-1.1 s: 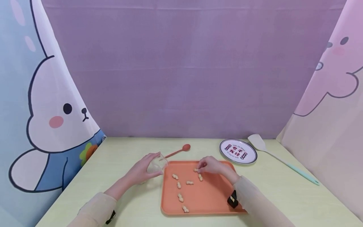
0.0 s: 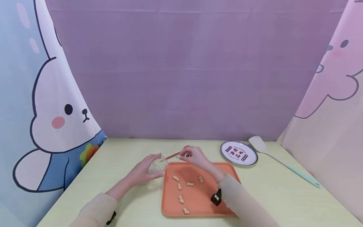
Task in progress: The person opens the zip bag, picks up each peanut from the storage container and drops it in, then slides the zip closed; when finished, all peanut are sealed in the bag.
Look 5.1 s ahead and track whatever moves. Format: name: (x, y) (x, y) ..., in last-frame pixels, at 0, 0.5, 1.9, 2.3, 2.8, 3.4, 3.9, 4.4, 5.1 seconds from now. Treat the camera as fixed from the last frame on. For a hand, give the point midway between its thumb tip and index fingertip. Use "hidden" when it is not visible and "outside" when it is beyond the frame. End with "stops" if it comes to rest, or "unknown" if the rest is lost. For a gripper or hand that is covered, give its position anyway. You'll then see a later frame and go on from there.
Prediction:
peanut in shell: (178, 156) (164, 160) hidden hidden hidden hidden hidden hidden hidden
peanut in shell: (201, 179) (201, 179) (201, 179) (201, 179) (201, 180) (202, 175) (203, 177) (197, 164) (170, 159)
right hand: (178, 157) (163, 160) (194, 169) (198, 177) (199, 179) (202, 176) (203, 178) (195, 166) (171, 160)

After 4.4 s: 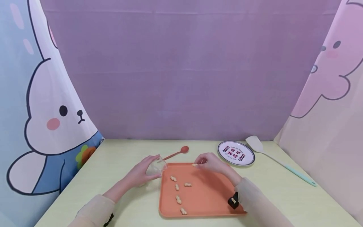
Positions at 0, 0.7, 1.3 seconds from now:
peanut in shell: (195, 165) (168, 159) (160, 164)
right hand: (193, 166) (169, 160) (160, 164)

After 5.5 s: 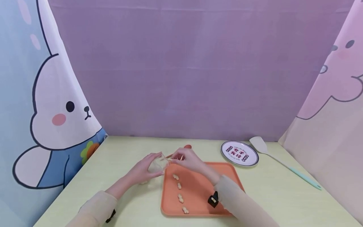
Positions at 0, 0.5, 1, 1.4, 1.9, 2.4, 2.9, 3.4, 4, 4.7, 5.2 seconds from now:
peanut in shell: (170, 160) (162, 161) hidden hidden hidden hidden hidden hidden hidden hidden hidden
peanut in shell: (176, 177) (176, 177) (176, 177) (176, 177) (176, 177) (175, 177) (176, 175) (180, 167) (171, 157) (163, 160) hidden
right hand: (170, 161) (162, 162) (168, 160) (173, 163) (174, 176) (173, 178) (175, 176) (178, 168) (172, 158) (164, 160) (168, 162)

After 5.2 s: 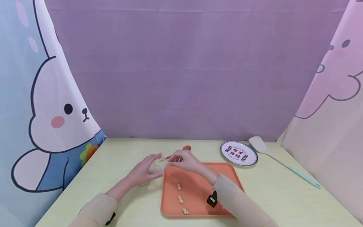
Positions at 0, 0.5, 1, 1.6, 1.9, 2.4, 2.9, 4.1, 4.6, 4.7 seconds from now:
peanut in shell: (179, 187) (179, 187) (179, 187) (178, 189) (180, 183) (182, 183) (183, 178) (162, 164) hidden hidden
right hand: (167, 164) (176, 175) (177, 186) (178, 190) (180, 186) (181, 184) (182, 178) (162, 163) (167, 164) (168, 164)

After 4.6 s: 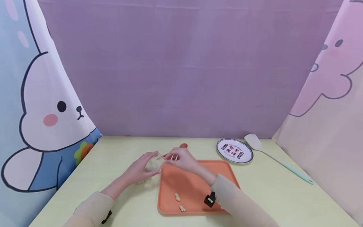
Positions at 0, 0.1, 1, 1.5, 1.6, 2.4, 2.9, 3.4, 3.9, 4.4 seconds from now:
peanut in shell: (178, 197) (178, 197) (178, 197) (177, 200) (177, 200) (180, 195) (181, 184) (172, 164) (162, 162) hidden
right hand: (164, 162) (165, 162) (176, 190) (176, 200) (177, 200) (181, 196) (180, 187) (172, 166) (162, 162) (160, 161)

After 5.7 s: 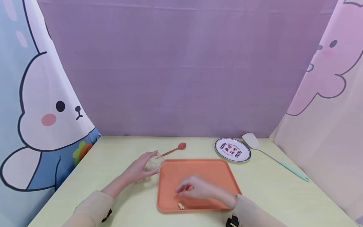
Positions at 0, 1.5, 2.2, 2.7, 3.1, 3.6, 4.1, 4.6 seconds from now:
peanut in shell: (181, 206) (184, 195) (184, 189) (178, 174) (169, 167) (159, 160) hidden hidden
right hand: (176, 195) (183, 195) (184, 191) (177, 176) (169, 168) (159, 159) (161, 162) (158, 169)

